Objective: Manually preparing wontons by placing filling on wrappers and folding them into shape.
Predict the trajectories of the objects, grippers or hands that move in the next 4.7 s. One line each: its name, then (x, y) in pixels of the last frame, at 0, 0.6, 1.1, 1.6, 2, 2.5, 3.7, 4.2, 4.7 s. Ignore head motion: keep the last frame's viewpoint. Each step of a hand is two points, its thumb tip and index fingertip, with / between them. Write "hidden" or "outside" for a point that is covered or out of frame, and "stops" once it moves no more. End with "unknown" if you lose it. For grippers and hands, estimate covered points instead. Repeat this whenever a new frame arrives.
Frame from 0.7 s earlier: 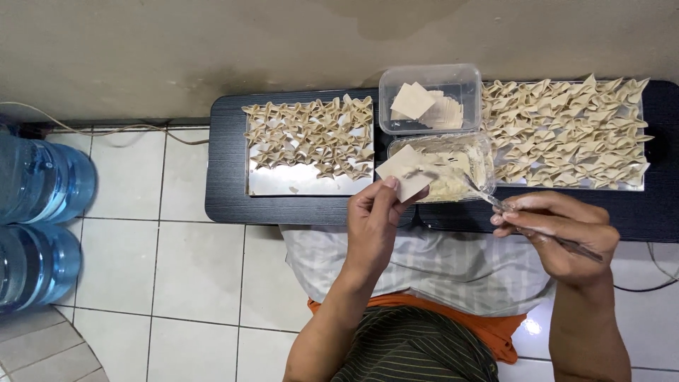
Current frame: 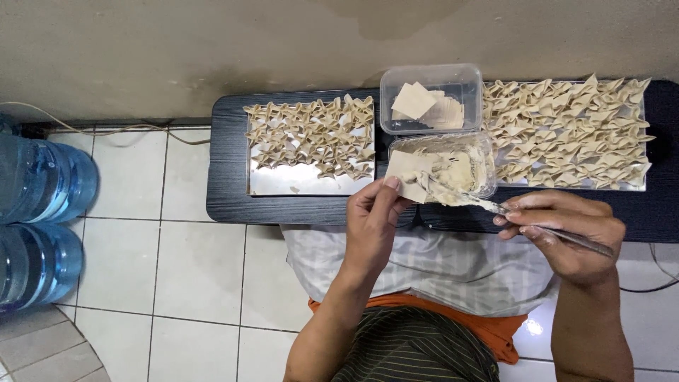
square wonton wrapper: (410, 175) (412, 174) (402, 167) (408, 165) (409, 168) (410, 166) (412, 168) (394, 168) (387, 169)
metal fork: (511, 214) (510, 214) (513, 211) (554, 192) (479, 169) (489, 163) (508, 155) (506, 180) (493, 210)
left hand: (392, 182)/(409, 194) (398, 181)/(407, 203) (385, 176)/(394, 196) (394, 172)/(407, 184) (395, 176)/(403, 172) (398, 173)/(407, 170) (400, 173)/(409, 190) (382, 180)/(392, 200) (375, 179)/(388, 201)
right hand: (526, 227)/(519, 219) (515, 230)/(513, 222) (539, 223)/(531, 214) (564, 202)/(558, 184) (494, 169)/(488, 170) (503, 156)/(489, 163) (543, 139)/(525, 147) (531, 181)/(517, 171) (498, 223)/(496, 212)

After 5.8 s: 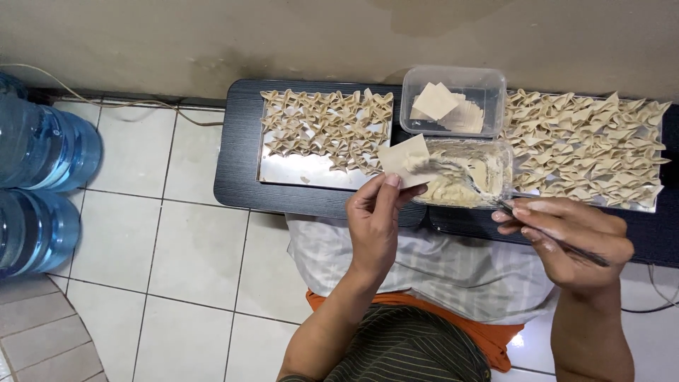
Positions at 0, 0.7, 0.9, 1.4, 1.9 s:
square wonton wrapper: (406, 161) (403, 166) (407, 169) (404, 174) (404, 176)
left hand: (393, 179)/(409, 189) (389, 183)/(411, 183) (393, 183)/(406, 204) (392, 192)/(404, 215) (392, 194)/(396, 223)

